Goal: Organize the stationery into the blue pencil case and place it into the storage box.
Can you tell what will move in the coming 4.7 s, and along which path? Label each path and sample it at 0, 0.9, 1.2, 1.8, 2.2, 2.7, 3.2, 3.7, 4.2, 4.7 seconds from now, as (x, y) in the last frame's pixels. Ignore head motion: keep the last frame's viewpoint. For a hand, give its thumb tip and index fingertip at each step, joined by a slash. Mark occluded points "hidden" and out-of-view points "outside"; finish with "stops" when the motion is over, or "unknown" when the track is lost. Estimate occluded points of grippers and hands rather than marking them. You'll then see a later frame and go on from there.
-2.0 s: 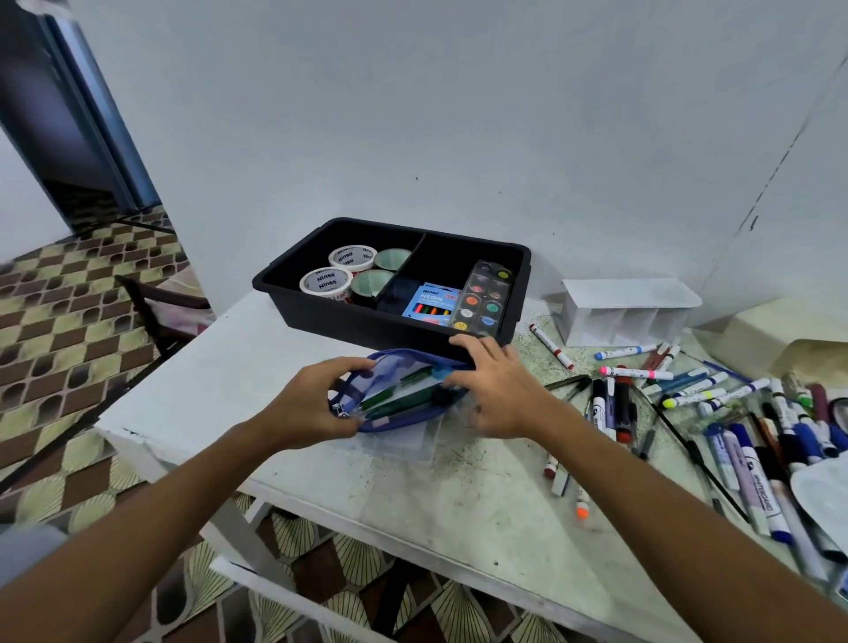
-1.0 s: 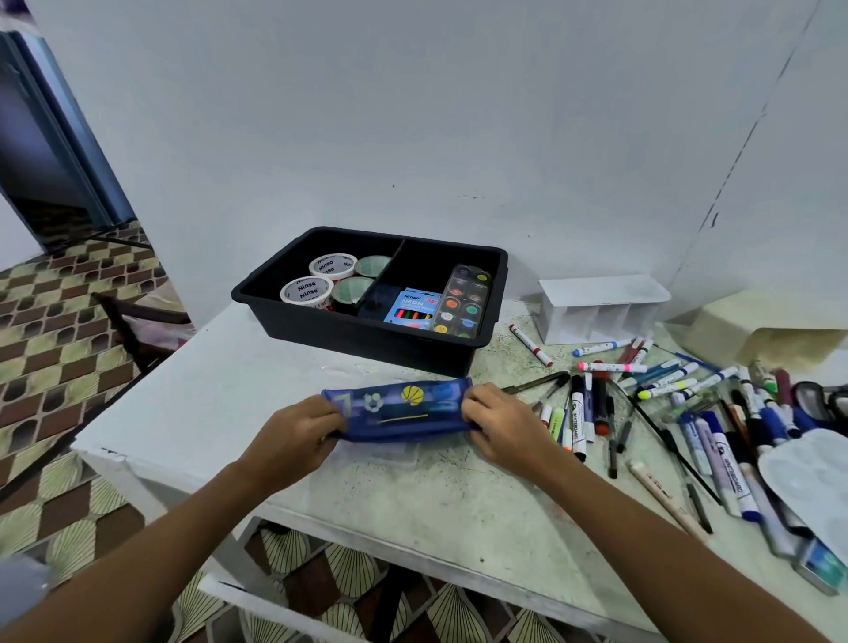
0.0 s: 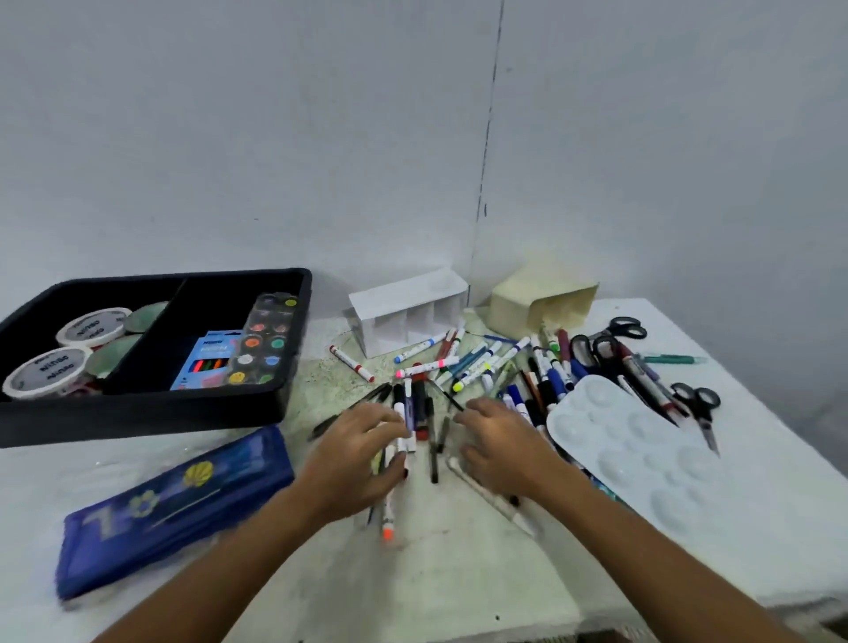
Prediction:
white paint palette: (636, 457) (650, 419) (660, 422) (654, 431) stops
blue and silver drawing compass: hidden hidden hidden hidden (460, 390) (465, 385) (464, 369) (493, 353) (523, 394) (554, 371)
left hand: (402, 450)/(405, 435) (513, 432)/(499, 386) (508, 440)/(494, 388) (470, 410)/(457, 373) (452, 416)/(437, 375) (451, 433)/(439, 392) (460, 385)/(453, 373) (484, 380)/(486, 382) (481, 461)/(466, 412) (494, 394)/(478, 397)
right hand: (464, 444)/(458, 422) (567, 393)/(564, 371) (586, 398)/(589, 391) (544, 386)/(529, 380) (507, 392)/(497, 401) (469, 386)/(458, 376) (470, 372)/(472, 367) (484, 365)/(484, 354) (508, 384)/(507, 406) (540, 352)/(536, 363)

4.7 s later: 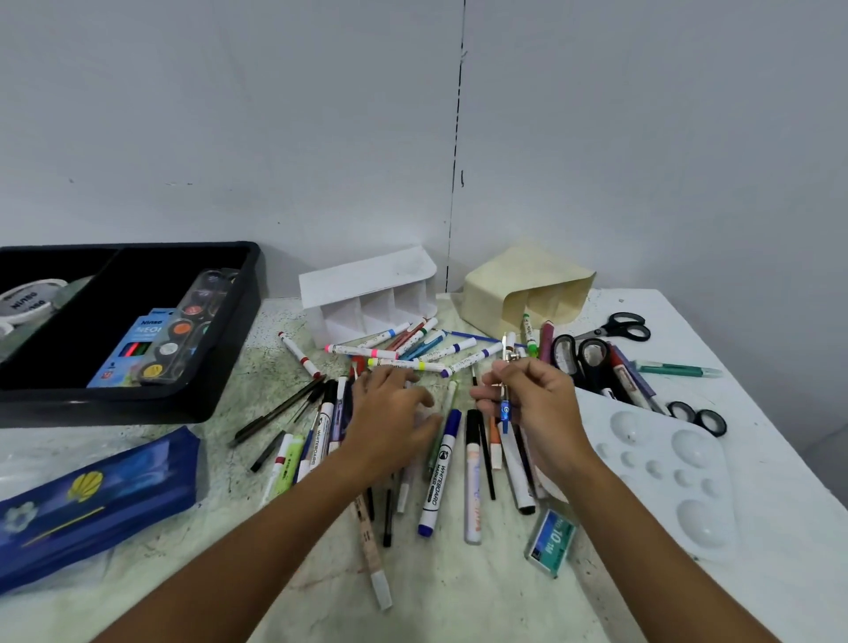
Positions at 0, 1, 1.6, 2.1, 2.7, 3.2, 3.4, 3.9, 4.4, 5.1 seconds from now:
blue pencil case: (82, 506) (82, 506) (82, 506) (82, 506) (82, 506) (94, 503) (90, 506) (75, 499) (70, 489) (107, 505)
blue and silver drawing compass: (505, 394) (479, 437) (468, 448) (441, 456) (396, 453) (214, 497) (132, 532) outside hidden hidden
pale green pen: (443, 424) (465, 414) (454, 439) (429, 454) (392, 441) (234, 463) (159, 490) outside (4, 521) hidden
left hand: (442, 408)/(430, 406) (459, 423)/(476, 418) (376, 454)/(371, 398) (361, 470)/(336, 409) (326, 515)/(327, 448) (15, 601)/(60, 584) outside/(23, 567) outside outside outside
right hand: (497, 365)/(491, 378) (462, 399)/(447, 401) (447, 425)/(439, 423) (418, 433)/(409, 431) (380, 428)/(375, 420) (212, 464)/(199, 456) (132, 498)/(116, 487) (4, 520)/outside (19, 510)/(21, 509) (178, 463)/(150, 443)

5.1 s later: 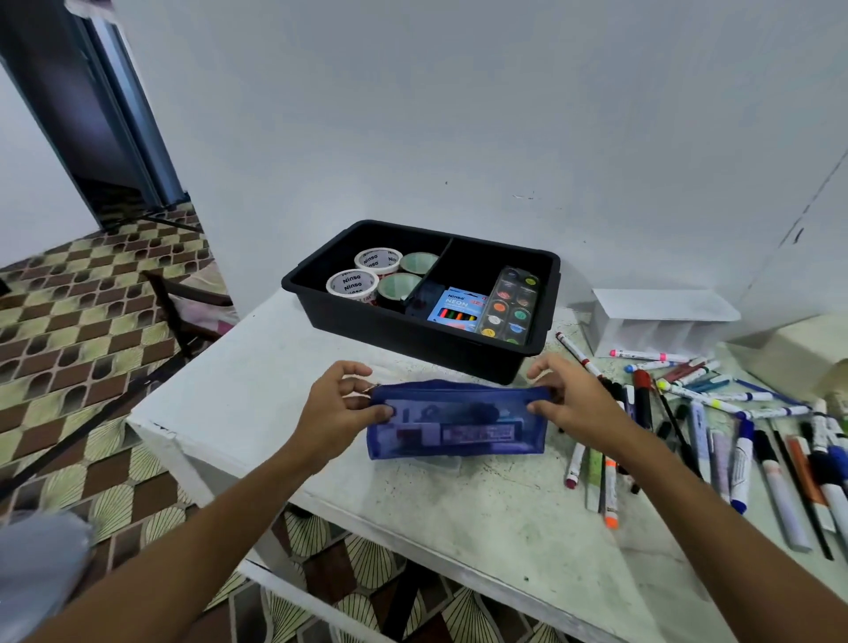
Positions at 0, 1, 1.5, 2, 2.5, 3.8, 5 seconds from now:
blue pencil case: (457, 420) (458, 422) (432, 419) (433, 415) (468, 343) (458, 298) (467, 304)
left hand: (391, 407)/(376, 373) (392, 399)/(392, 379) (350, 390)/(358, 383) (363, 376)/(371, 373) (412, 297)/(391, 265) (441, 305)/(455, 266) (459, 332)/(483, 292)
right hand: (530, 406)/(532, 383) (395, 374)/(404, 386) (528, 385)/(545, 391) (454, 426)/(431, 386) (480, 343)/(466, 316) (452, 305)/(455, 281) (476, 329)/(485, 293)

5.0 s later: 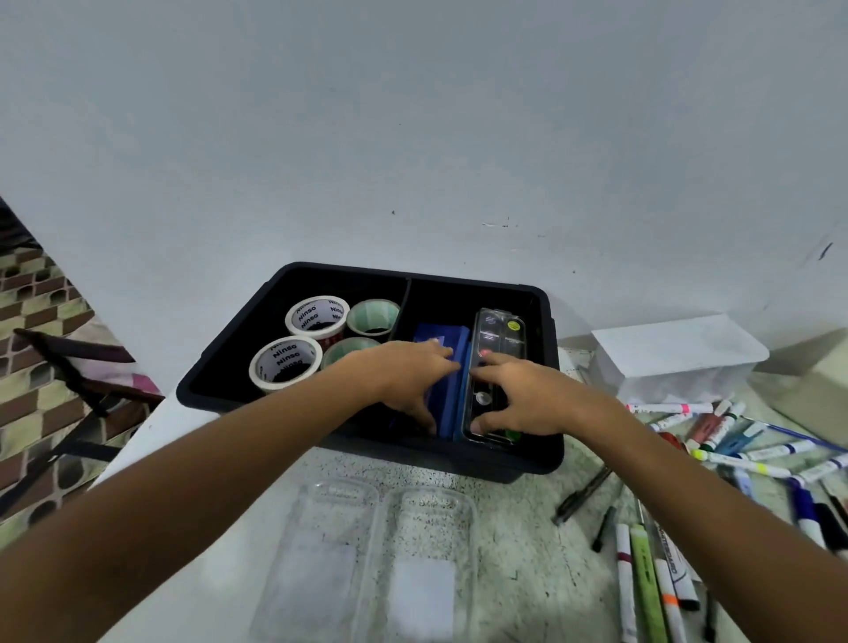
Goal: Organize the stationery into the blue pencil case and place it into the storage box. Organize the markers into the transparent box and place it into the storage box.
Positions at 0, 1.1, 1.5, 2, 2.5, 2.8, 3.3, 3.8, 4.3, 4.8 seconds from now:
white marker with maroon band: (625, 581) (625, 581) (625, 581) (625, 581) (594, 561) (585, 549) (620, 553) (563, 512) (634, 492) (602, 499)
white marker with orange band: (669, 599) (669, 599) (669, 599) (669, 599) (669, 599) (713, 627) (614, 559) (571, 509) (643, 502) (606, 495)
white marker with red band: (587, 419) (587, 419) (587, 419) (587, 419) (587, 419) (587, 419) (590, 417) (595, 417) (631, 486) (601, 486)
left hand: (442, 426)/(463, 357) (410, 594)/(407, 521) (465, 627)/(458, 544) outside/(634, 549) (632, 565)/(615, 524) (602, 535)/(613, 530) (662, 531)/(673, 530) (582, 477)/(597, 483) (691, 481)/(696, 477) (648, 482)/(653, 468)
right hand: (466, 424)/(467, 361) (429, 611)/(426, 533) (488, 637)/(482, 552) (698, 640)/(666, 536) (685, 626)/(648, 539) (686, 587)/(687, 569) (651, 456)/(651, 463) (645, 417)/(648, 413) (703, 415)/(696, 410) (717, 424)/(717, 416)

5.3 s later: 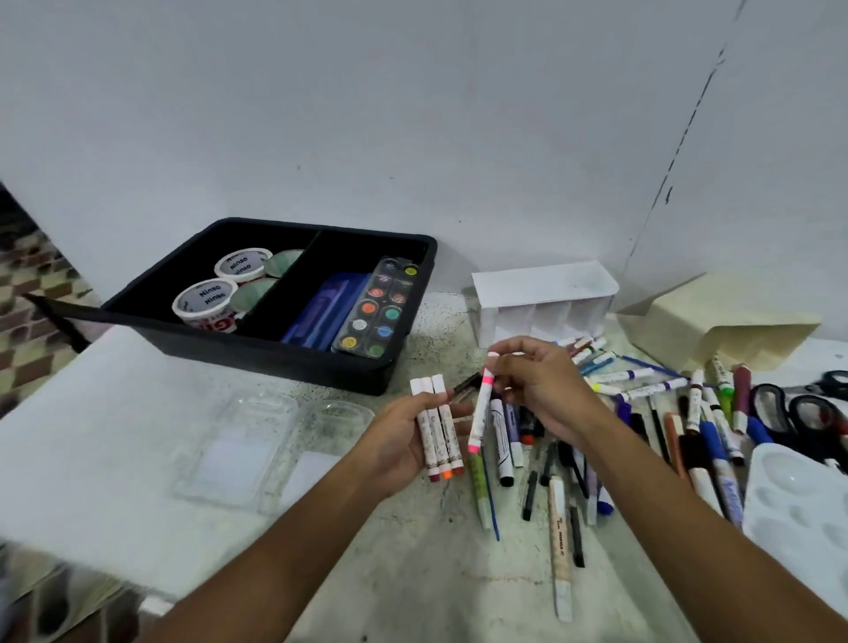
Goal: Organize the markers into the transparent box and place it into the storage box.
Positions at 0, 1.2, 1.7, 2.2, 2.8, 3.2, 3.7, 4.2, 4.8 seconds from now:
white marker with maroon band: (425, 430) (250, 476) (249, 478) (244, 479) (241, 475) (239, 478) (218, 471) (252, 463) (298, 476)
white marker with orange band: (436, 428) (291, 472) (290, 471) (285, 472) (279, 469) (276, 472) (317, 449) (333, 479) (330, 478)
white marker with red band: (448, 423) (314, 470) (311, 468) (318, 460) (348, 479) (343, 483) stops
white marker with pink band: (484, 402) (347, 476) (347, 486) stops
left hand: (448, 401)/(463, 398) (298, 465)/(306, 413) (295, 466)/(301, 413) (288, 472)/(292, 402) (280, 465)/(285, 406) (280, 470)/(281, 402) (255, 443)/(267, 400) (276, 428)/(285, 401) (332, 463)/(333, 423)
right hand: (486, 365)/(488, 357) (341, 434)/(344, 435) (328, 499)/(352, 432) (312, 413)/(304, 418) (313, 459)/(342, 422) (309, 487)/(332, 428) (324, 407)/(322, 408) (321, 441)/(339, 433) (310, 491)/(341, 432)

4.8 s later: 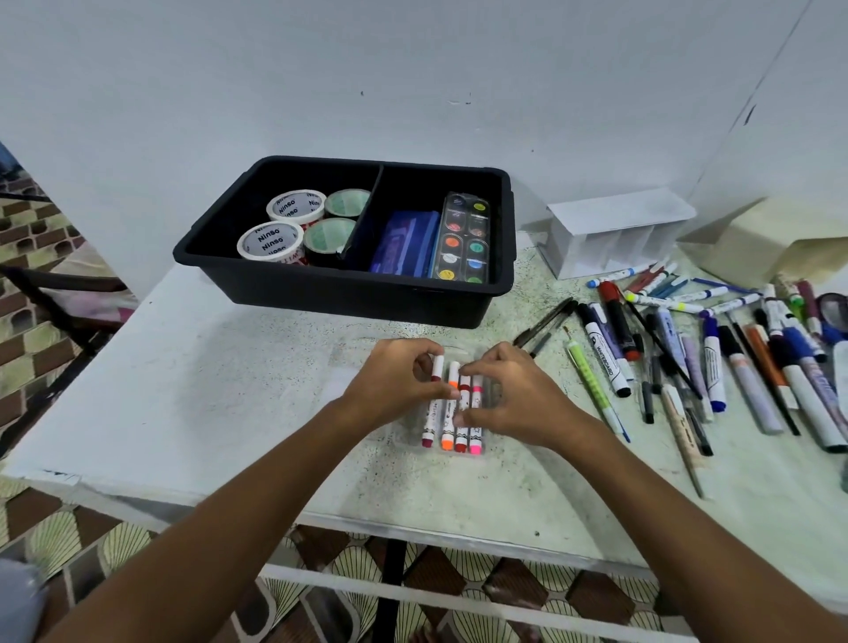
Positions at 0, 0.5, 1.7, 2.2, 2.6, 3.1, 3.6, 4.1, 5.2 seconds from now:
white marker with maroon band: (433, 402) (425, 406) (437, 407) (439, 406) (438, 405) (436, 413) (441, 385) stops
white marker with orange band: (450, 406) (450, 409) (450, 407) (450, 408) (450, 408) (449, 414) (453, 384) stops
white marker with yellow band: (665, 302) (665, 302) (665, 302) (665, 302) (665, 302) (665, 302) (665, 302) (665, 302) (695, 292)
left hand: (461, 388)/(447, 354) (436, 429)/(435, 373) (445, 439)/(446, 367) (444, 436)/(441, 367) (447, 441)/(445, 361) (440, 449)/(444, 369) (605, 401)/(592, 341) (627, 370)/(604, 317) (706, 308)/(694, 285)
right hand: (448, 415)/(457, 361) (436, 419)/(445, 355) (437, 435)/(449, 355) (441, 438)/(450, 367) (444, 436)/(448, 360) (449, 450)/(448, 368) (616, 377)/(608, 350) (665, 350)/(654, 321) (716, 289)/(712, 265)

